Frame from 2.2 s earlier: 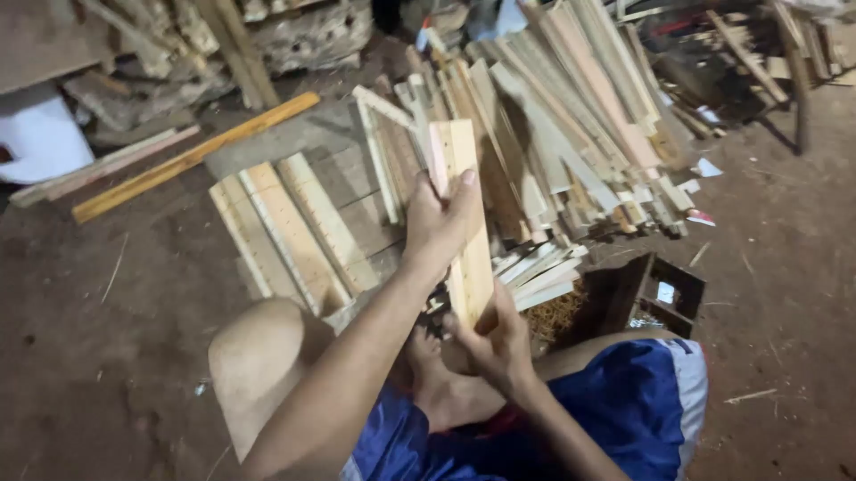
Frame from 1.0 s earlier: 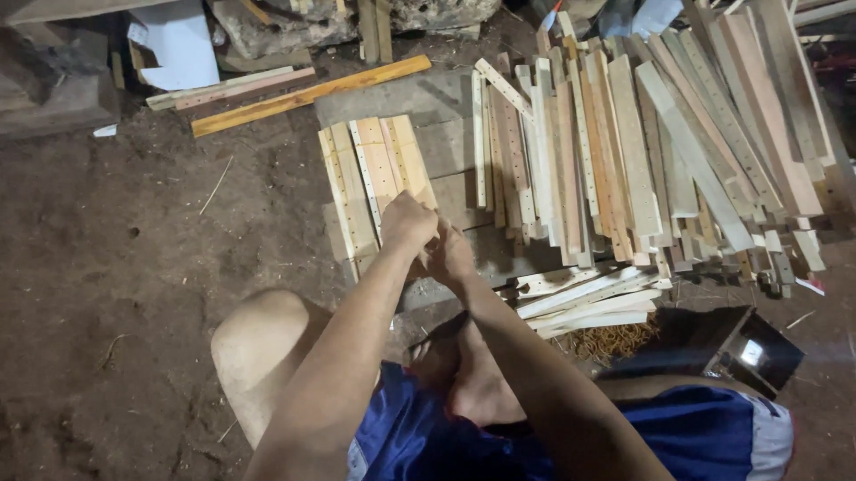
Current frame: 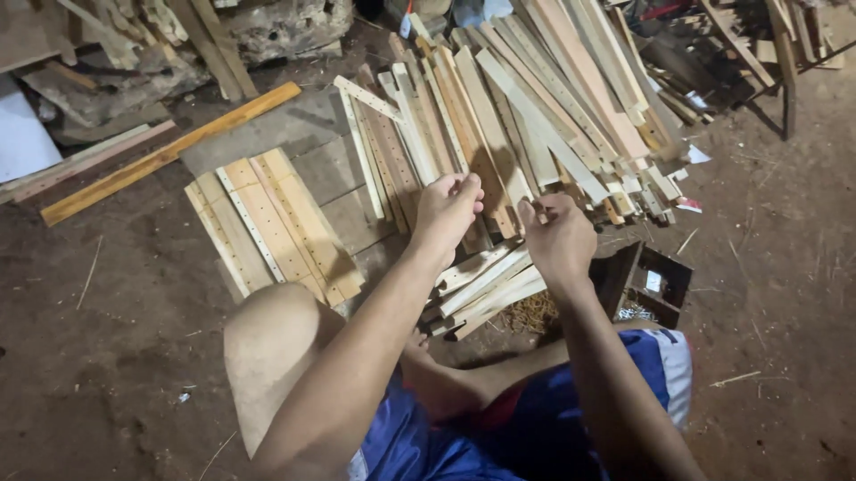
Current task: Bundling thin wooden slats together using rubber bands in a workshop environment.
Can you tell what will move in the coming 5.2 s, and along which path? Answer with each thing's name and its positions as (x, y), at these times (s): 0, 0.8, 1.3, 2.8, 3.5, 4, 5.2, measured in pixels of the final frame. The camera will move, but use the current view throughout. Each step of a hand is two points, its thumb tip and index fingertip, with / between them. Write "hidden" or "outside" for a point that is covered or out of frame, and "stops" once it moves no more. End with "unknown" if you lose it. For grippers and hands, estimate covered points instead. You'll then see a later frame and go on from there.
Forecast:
bundle of pale drilled slats: hidden hidden hidden (410, 180) (420, 195) (407, 191) (450, 199)
left hand: (475, 178)/(475, 183) (496, 198)/(494, 199) (500, 199)/(497, 197) (398, 145)/(427, 165) (428, 173)/(423, 188) (395, 161)/(417, 187) (468, 174)/(464, 190)
right hand: (520, 208)/(540, 208) (523, 214)/(531, 227) (520, 215)/(526, 198) (529, 172)/(519, 197) (423, 260)/(422, 261) (500, 276)/(502, 287) (561, 251)/(568, 253)

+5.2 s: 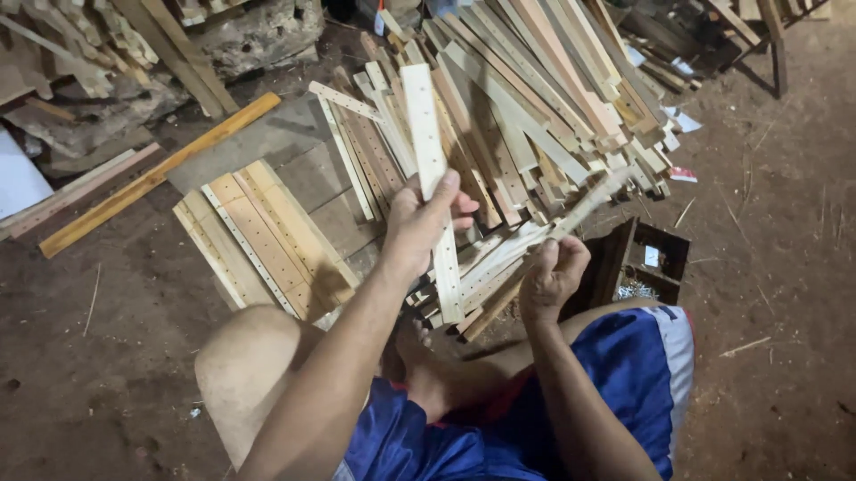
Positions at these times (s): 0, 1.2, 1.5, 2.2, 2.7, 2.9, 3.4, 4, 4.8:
bundle of pale drilled slats: (433, 194) (446, 211) (448, 211) (457, 214) (459, 209) (456, 212) (427, 190) (436, 218) (453, 221)
left hand: (448, 167)/(447, 183) (463, 192)/(451, 197) (470, 188)/(457, 202) (486, 197)/(466, 205) (489, 192)/(467, 198) (482, 194)/(461, 198) (441, 166)/(427, 173) (456, 176)/(438, 179) (482, 197)/(462, 201)
right hand: (552, 238)/(559, 239) (447, 307)/(447, 292) (508, 264)/(511, 272) (511, 277)/(509, 283) (483, 255)/(471, 247) (469, 270)/(459, 256) (556, 260)/(503, 250) (451, 310)/(438, 305) (497, 246)/(502, 249)

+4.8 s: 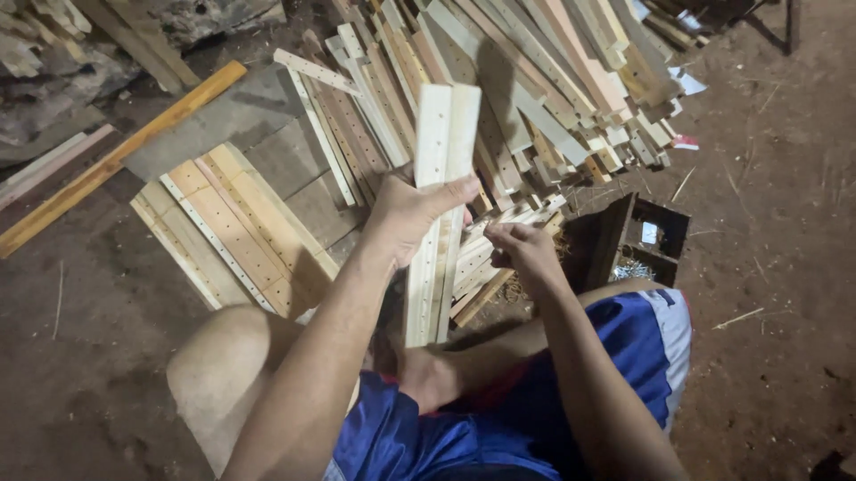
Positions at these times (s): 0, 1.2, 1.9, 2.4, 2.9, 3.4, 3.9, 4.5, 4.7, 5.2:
bundle of pale drilled slats: (437, 214) (456, 236) (466, 266) (474, 247) (467, 229) (424, 260) (447, 216) (422, 276) (467, 269) (474, 237)
yellow rubber band: hidden (499, 231) (532, 232) (518, 233) (541, 201) (496, 223) (440, 165) (356, 272) (374, 284) (440, 326)
left hand: (469, 187)/(447, 190) (490, 238)/(476, 211) (518, 296)/(522, 248) (502, 258)/(500, 229) (505, 237)/(502, 208) (497, 238)/(485, 225) (479, 177)/(464, 183) (473, 319)/(483, 276) (489, 294)/(468, 271) (493, 195)/(488, 226)
right hand: (487, 231)/(492, 234) (527, 217)/(518, 218) (542, 204)/(513, 192) (541, 225)/(513, 217) (613, 171)/(563, 191) (485, 217)/(509, 257) (412, 323)/(444, 262) (508, 310)/(494, 268) (549, 226)/(554, 205) (516, 271)/(532, 265)

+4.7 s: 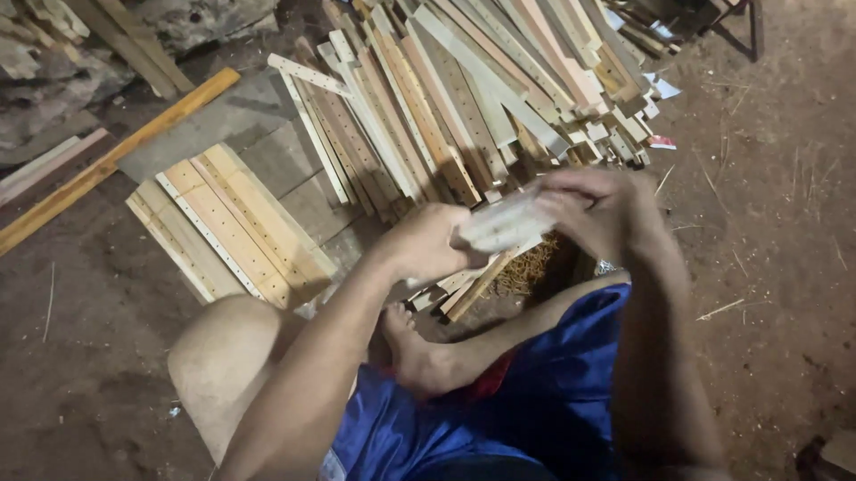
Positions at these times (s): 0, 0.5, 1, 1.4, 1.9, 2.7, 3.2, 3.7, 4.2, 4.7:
bundle of pale drilled slats: (461, 247) (469, 208) (458, 208) (468, 218) (467, 243) (450, 233) (451, 229) (454, 224) (474, 258) (452, 217)
yellow rubber band: (373, 264) (436, 294) (434, 291) (427, 304) hidden hidden hidden hidden hidden hidden
yellow rubber band: hidden hidden hidden (522, 194) (526, 158) (485, 169) (536, 188) (487, 188) (508, 207) hidden
left hand: (483, 271)/(462, 252) (483, 167)/(479, 199) (474, 161)/(475, 185) (481, 172)/(473, 175) (502, 209)/(515, 226) (473, 180)/(474, 174) (497, 224)/(494, 199) (490, 213)/(490, 180) (495, 210)/(501, 217) (444, 127)/(458, 165)
right hand: (537, 203)/(541, 182) (510, 263)/(526, 257) (513, 260)/(522, 257) (520, 204)/(518, 207) (549, 174)/(531, 183) (527, 239)/(520, 242) (663, 108)/(585, 161) (456, 228)/(500, 247) (520, 159)/(520, 137) (578, 155)/(531, 127)

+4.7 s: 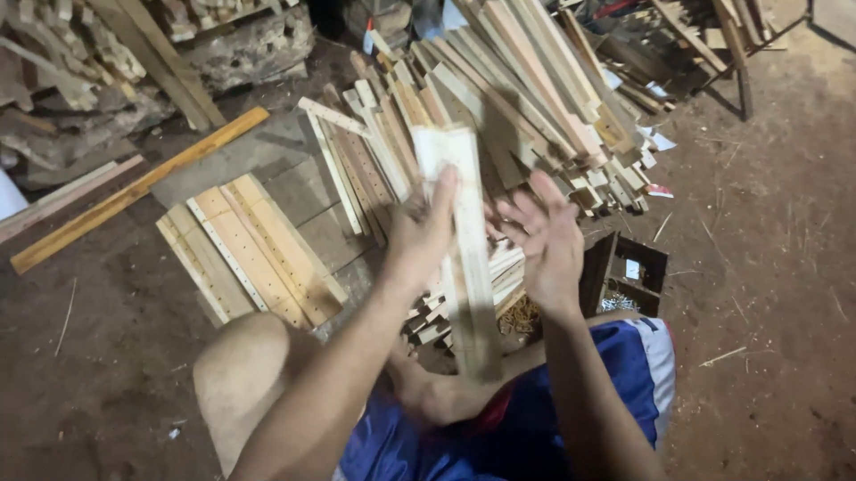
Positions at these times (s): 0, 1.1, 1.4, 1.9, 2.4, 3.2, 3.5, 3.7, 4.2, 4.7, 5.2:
bundle of pale drilled slats: (461, 251) (430, 225) (416, 232) (365, 234) (238, 257) (243, 250) stops
yellow rubber band: hidden (475, 308) (459, 315) hidden hidden hidden hidden hidden hidden hidden hidden
yellow rubber band: hidden (414, 160) (388, 168) hidden hidden hidden hidden hidden hidden hidden hidden
left hand: (457, 172)/(467, 206) (378, 138)/(415, 144) (417, 156)/(394, 151) (369, 204)/(338, 196) (225, 269)/(217, 268) (316, 217)/(302, 212) (392, 222)/(394, 211) (389, 219)/(391, 209) (324, 209)/(326, 201) (344, 219)/(342, 219) (388, 245)/(376, 244)
right hand: (576, 201)/(533, 175) (532, 271)/(496, 282) (495, 277)/(469, 292) (376, 322)/(397, 293) (259, 312)/(291, 290) (334, 291)/(344, 267) (445, 280)/(446, 285) (443, 278)/(446, 283) (373, 251)/(388, 241) (384, 252)/(401, 247) (381, 269)/(393, 256)

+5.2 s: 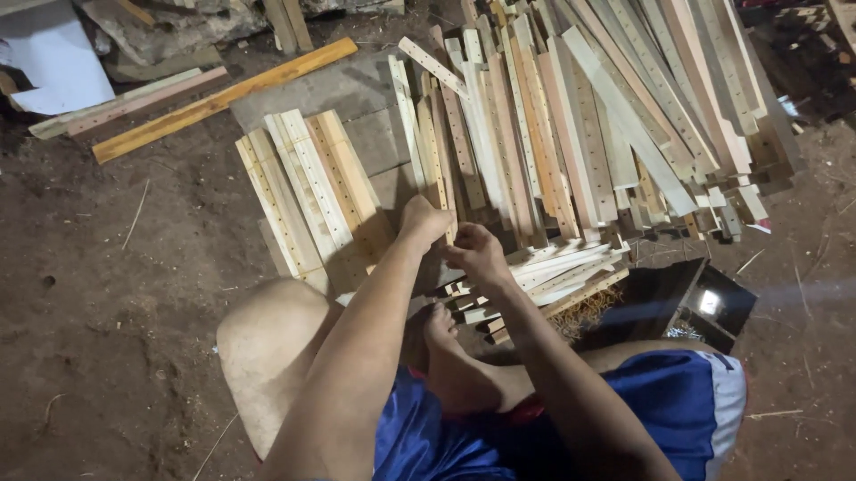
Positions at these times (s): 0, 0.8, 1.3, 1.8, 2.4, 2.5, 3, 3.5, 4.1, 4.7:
bunch of tan and pinkish slats: (436, 171) (405, 146) (414, 160) (426, 167) (391, 178) (393, 183) (392, 175) (394, 189) (391, 184) (433, 178)
left hand: (450, 218)/(436, 214) (417, 176)/(410, 184) (417, 175)/(414, 196) (430, 178)/(432, 202) (389, 131)/(396, 152) (389, 139)/(410, 169) (381, 139)/(391, 165) (400, 152)/(393, 174) (388, 158)/(377, 169) (445, 164)/(425, 167)
right hand: (440, 245)/(455, 233) (473, 198)/(476, 202) (454, 247)/(460, 238) (476, 253)/(475, 245) (441, 262)/(440, 245) (484, 241)/(460, 236) (436, 209)/(433, 192) (465, 223)/(449, 244) (437, 224)/(451, 216) (470, 258)/(468, 242)

